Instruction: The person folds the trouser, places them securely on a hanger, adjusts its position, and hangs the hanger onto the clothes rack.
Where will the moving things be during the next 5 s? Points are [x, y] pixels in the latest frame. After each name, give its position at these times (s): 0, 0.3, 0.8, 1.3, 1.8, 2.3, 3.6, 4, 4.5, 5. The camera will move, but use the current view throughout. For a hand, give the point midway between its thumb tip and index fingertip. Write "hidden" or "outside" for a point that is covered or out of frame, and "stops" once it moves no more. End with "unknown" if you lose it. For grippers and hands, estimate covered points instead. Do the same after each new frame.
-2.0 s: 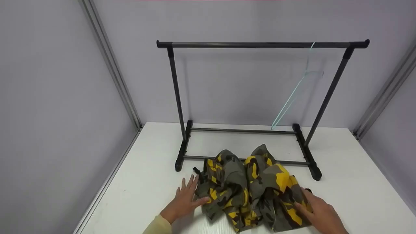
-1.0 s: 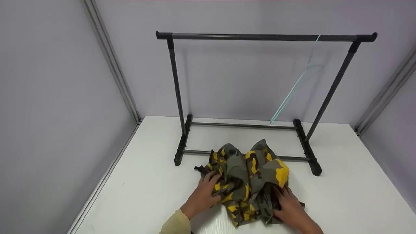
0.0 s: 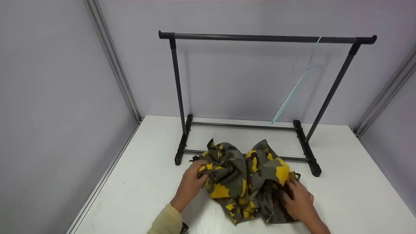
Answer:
left hand: [208, 169] [209, 165] [232, 169] [232, 166] [220, 174] [222, 184] [207, 182] [221, 188] [233, 199] [231, 192]
right hand: [282, 186] [286, 177] [249, 174] [238, 170] [245, 173] [245, 173] [255, 154] [257, 162] [256, 175] [250, 174]

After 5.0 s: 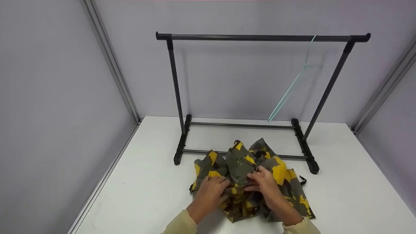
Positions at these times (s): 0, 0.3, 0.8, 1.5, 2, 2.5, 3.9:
left hand: [229, 190] [219, 179] [226, 182] [209, 168] [208, 180] [211, 187] unknown
right hand: [247, 172] [248, 175] [236, 178] [263, 181] [262, 194] [272, 190] unknown

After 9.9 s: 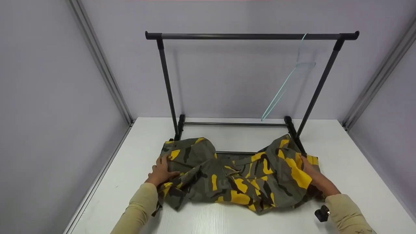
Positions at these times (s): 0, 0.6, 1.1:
left hand: [172, 163] [167, 163] [164, 150]

